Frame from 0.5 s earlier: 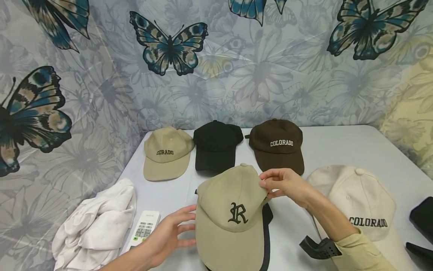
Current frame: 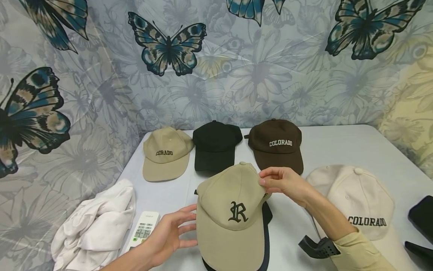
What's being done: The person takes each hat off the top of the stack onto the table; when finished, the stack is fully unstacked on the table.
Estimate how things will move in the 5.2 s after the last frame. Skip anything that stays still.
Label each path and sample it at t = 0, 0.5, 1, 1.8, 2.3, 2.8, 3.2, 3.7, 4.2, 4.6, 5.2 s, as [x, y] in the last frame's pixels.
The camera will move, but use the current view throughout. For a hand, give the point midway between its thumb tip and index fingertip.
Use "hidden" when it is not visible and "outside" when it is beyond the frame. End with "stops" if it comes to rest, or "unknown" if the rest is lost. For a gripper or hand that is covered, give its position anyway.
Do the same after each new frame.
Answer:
khaki cap with black gothic R: [232, 215] [232, 213] [231, 213] [233, 210] [235, 204] [244, 195] [250, 186] [257, 179] [268, 174] [274, 171] [282, 165]
left hand: [200, 208] [202, 208] [201, 208] [202, 205] [205, 199] [214, 189] [222, 181] [231, 173] [241, 166] [247, 166] [255, 163]
right hand: [265, 181] [265, 179] [265, 179] [270, 177] [274, 171] [283, 161] [290, 153] [298, 147] [307, 141] [311, 137] [316, 130]

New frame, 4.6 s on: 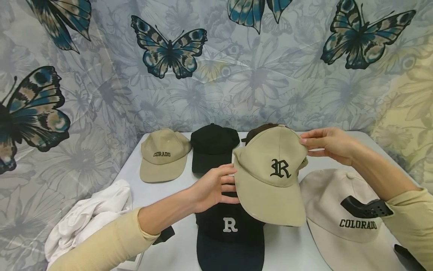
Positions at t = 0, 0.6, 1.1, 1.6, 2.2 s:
khaki cap with black gothic R: [271, 173] [278, 167] [283, 161] [289, 155] [293, 145]
left hand: [245, 168] [253, 164] [256, 159] [264, 153] [268, 142]
right hand: [307, 141] [311, 134] [316, 129] [321, 123] [326, 112]

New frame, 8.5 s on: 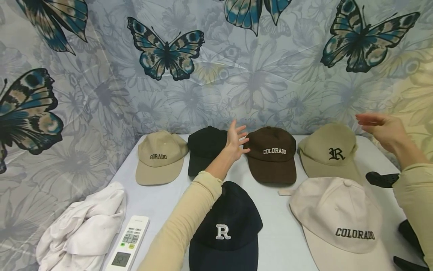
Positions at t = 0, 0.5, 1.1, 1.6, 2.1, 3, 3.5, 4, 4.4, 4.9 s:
navy cap with white R: [225, 230] [225, 230] [225, 230] [225, 230] [225, 230] [223, 231] [219, 230] [215, 234] [212, 234] [212, 240]
left hand: [247, 122] [242, 121] [229, 120] [228, 140] [223, 171] [220, 192] [218, 191] [215, 193] [213, 194] [214, 185]
right hand: [365, 123] [364, 123] [366, 116] [336, 125] [299, 150] [248, 200] [245, 200] [243, 204] [240, 203] [242, 195]

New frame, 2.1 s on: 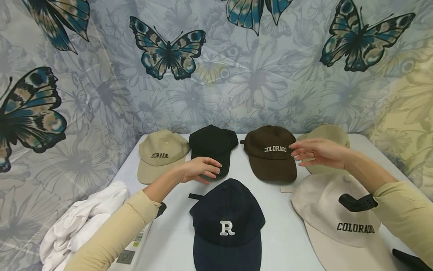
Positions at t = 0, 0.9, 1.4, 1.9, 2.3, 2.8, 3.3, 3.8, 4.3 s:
left hand: [225, 169] [223, 189] [221, 188] [218, 191] [216, 192] [217, 182] [242, 159] [296, 177] [317, 188]
right hand: [300, 147] [251, 197] [248, 197] [246, 201] [243, 200] [245, 192] [275, 164] [321, 152] [353, 155]

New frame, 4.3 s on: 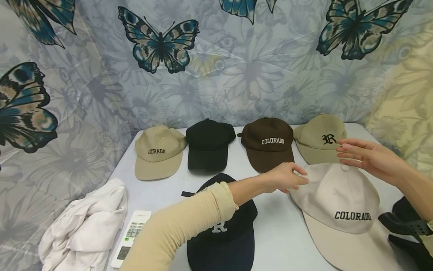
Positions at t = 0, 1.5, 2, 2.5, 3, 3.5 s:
right hand: [350, 145] [367, 186] unknown

